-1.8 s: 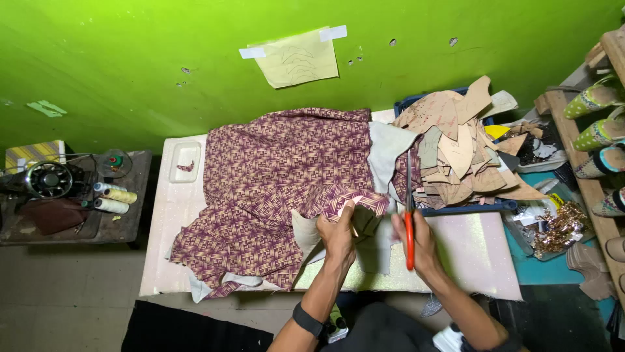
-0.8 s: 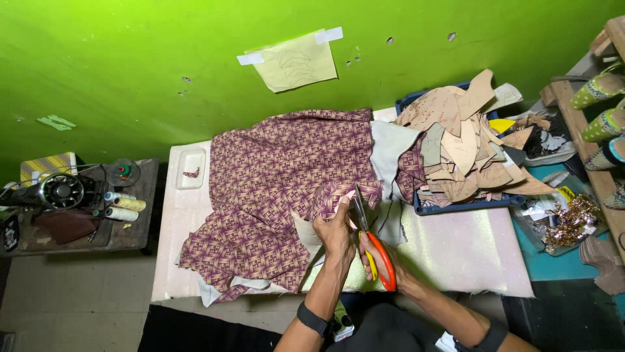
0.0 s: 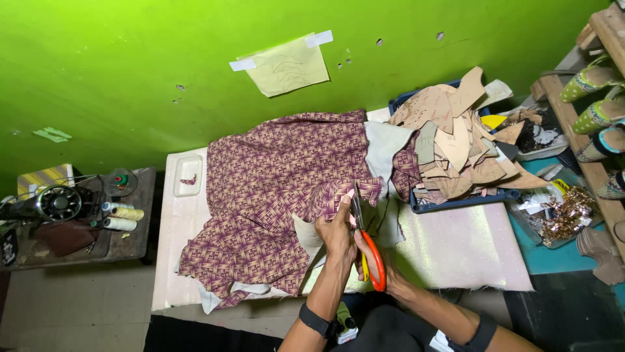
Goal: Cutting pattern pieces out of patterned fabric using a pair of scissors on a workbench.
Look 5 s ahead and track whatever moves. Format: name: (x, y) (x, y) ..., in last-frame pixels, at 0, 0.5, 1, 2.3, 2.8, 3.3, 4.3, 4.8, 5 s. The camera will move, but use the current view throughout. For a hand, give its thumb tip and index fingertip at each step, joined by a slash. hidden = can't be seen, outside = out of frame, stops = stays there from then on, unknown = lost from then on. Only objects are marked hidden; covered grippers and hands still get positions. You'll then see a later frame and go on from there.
orange and yellow handled scissors: (362, 234) (360, 234) (366, 229) (369, 231) (377, 237) (385, 243) (387, 246) stops
small pink pattern template: (350, 200) (347, 198) (351, 199) (353, 201) (353, 203) (349, 213) (343, 213) stops
left hand: (344, 198)/(342, 200) (342, 196)/(339, 200) (346, 198)/(343, 198) (350, 199)/(351, 198) (352, 203)/(348, 201) (347, 209)/(336, 210) (343, 210)/(342, 209) stops
right hand: (359, 234)/(355, 256) (361, 234)/(352, 255) (367, 228)/(357, 252) (371, 230)/(364, 255) (378, 233)/(374, 260) (387, 242)/(391, 269) (388, 244)/(399, 272) stops

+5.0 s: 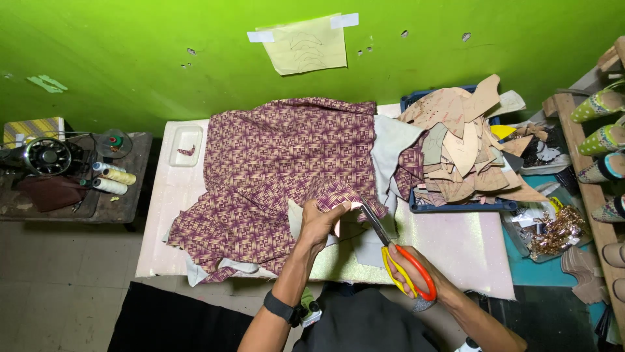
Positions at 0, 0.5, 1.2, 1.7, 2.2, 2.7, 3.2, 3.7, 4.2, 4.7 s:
orange and yellow handled scissors: (390, 245) (391, 248) (393, 252) (392, 249) (389, 239) (382, 231) stops
purple patterned fabric: (285, 179) (285, 179) (285, 178) (285, 176) (281, 168) stops
small pink pattern template: (348, 208) (347, 210) (346, 215) (343, 217) (339, 209) (335, 203) (335, 201) (336, 197) (335, 201) (335, 204)
left hand: (347, 205)/(342, 203) (347, 206)/(346, 207) (346, 215)/(345, 217) (343, 215)/(341, 215) (338, 210)/(335, 207) (336, 206)/(332, 206) (336, 203)/(334, 202) (337, 198)/(338, 195) (336, 201)/(336, 200) (338, 208)/(335, 206)
right hand: (391, 243)/(396, 271) (394, 248)/(406, 277) (398, 254)/(412, 277) (400, 257)/(415, 274) (395, 245)/(413, 261) (389, 238)/(403, 251) (388, 237)/(401, 248) (387, 233)/(395, 247) (385, 237)/(394, 248) (386, 241)/(398, 248)

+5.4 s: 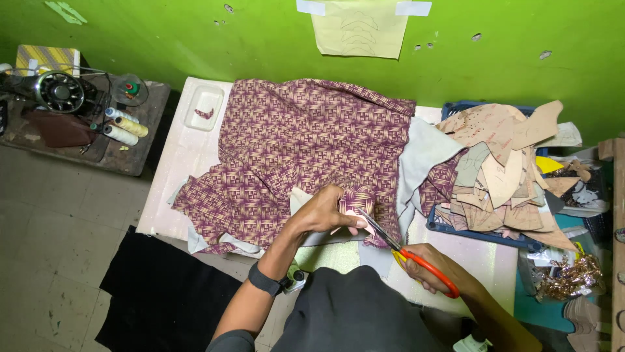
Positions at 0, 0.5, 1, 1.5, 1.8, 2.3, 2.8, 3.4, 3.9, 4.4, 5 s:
orange and yellow handled scissors: (399, 249) (402, 253) (405, 249) (401, 251) (400, 252) (398, 250) (395, 247) (389, 246) (375, 242) (365, 235) (372, 231)
purple patterned fabric: (306, 161) (306, 162) (306, 163) (310, 165) (310, 165) (308, 165) (301, 166) (295, 165) (289, 155) (287, 158) (286, 153)
small pink pattern template: (359, 219) (357, 229) (357, 220) (356, 220) (358, 223) (361, 224) (365, 223) (360, 223) (352, 218) (348, 209) (341, 202)
left hand: (363, 224)/(358, 221) (358, 231)/(344, 225) (354, 221)/(341, 215) (353, 218)/(348, 207) (355, 223)/(354, 206) (357, 223)/(359, 198) (361, 223)/(361, 198) (356, 222)/(358, 197) (347, 217)/(351, 191) (341, 206)/(346, 183) (339, 199)/(351, 181)
right hand: (409, 262)/(416, 273) (404, 268)/(420, 275) (411, 260)/(421, 272) (407, 266)/(414, 272) (410, 273)/(416, 273) (410, 273)/(415, 271) (412, 272)/(408, 267) (402, 271)/(405, 267) (380, 267)/(384, 262) (362, 255)/(371, 257) (365, 250)/(376, 254)

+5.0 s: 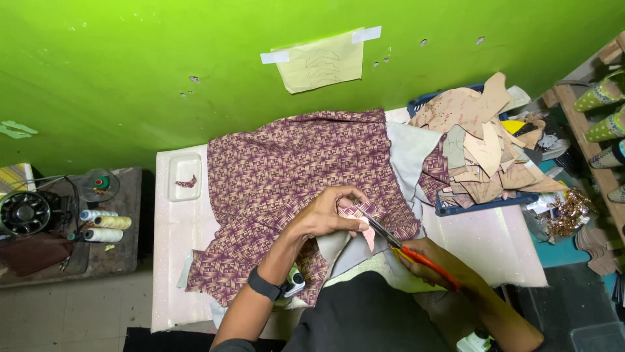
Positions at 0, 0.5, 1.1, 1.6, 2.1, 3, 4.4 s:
orange and yellow handled scissors: (399, 245) (399, 239) (397, 236) (397, 239) (397, 242) (395, 237) (391, 236)
small pink pattern template: (366, 229) (358, 213) (359, 209) (357, 212) (356, 215) (359, 212) (362, 215)
left hand: (365, 226)/(368, 205) (360, 216)/(352, 192) (360, 208)/(355, 198) (360, 216)/(353, 206) (357, 217)/(344, 189) (357, 212)/(351, 204) (361, 211)/(359, 209)
right hand: (403, 266)/(410, 266) (403, 257)/(409, 260) (401, 258)/(404, 259) (402, 264)/(413, 260) (404, 266)/(414, 261) (398, 267)/(411, 259) (401, 267)/(397, 251)

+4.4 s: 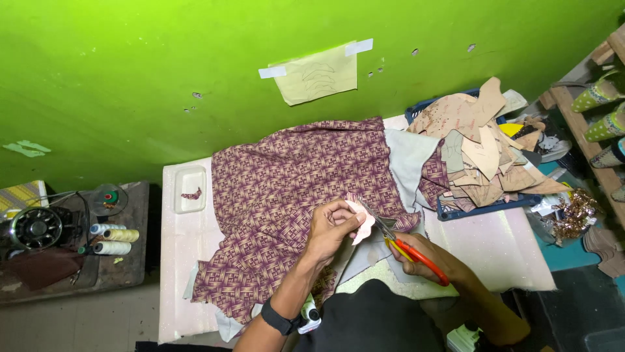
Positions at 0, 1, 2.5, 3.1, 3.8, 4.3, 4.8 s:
right hand: (404, 270)/(401, 255) (403, 269)/(402, 254) (402, 267)/(415, 260) (410, 274)/(415, 262) (410, 273)/(408, 262) stops

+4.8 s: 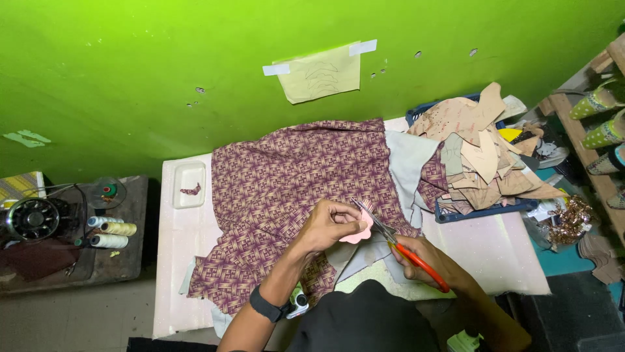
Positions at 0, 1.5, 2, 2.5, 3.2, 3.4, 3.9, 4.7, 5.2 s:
orange and yellow handled scissors: (394, 242) (394, 239) (394, 239) (398, 237) (398, 231) (391, 233) (386, 231) stops
small pink pattern template: (362, 225) (365, 222) (363, 222) (359, 218) (360, 215) (363, 211) stops
left hand: (363, 225)/(365, 222) (366, 223)/(366, 224) (360, 224)/(363, 221) (356, 220)/(358, 217) (358, 217)/(359, 212) (360, 214)/(362, 209) stops
right hand: (404, 273)/(407, 260) (402, 262)/(404, 261) (398, 259)/(405, 262) (393, 258)/(409, 260) (402, 255)/(396, 250) (392, 253)/(390, 252) (387, 256)/(387, 250) (390, 255)/(387, 252) (391, 255)/(394, 253)

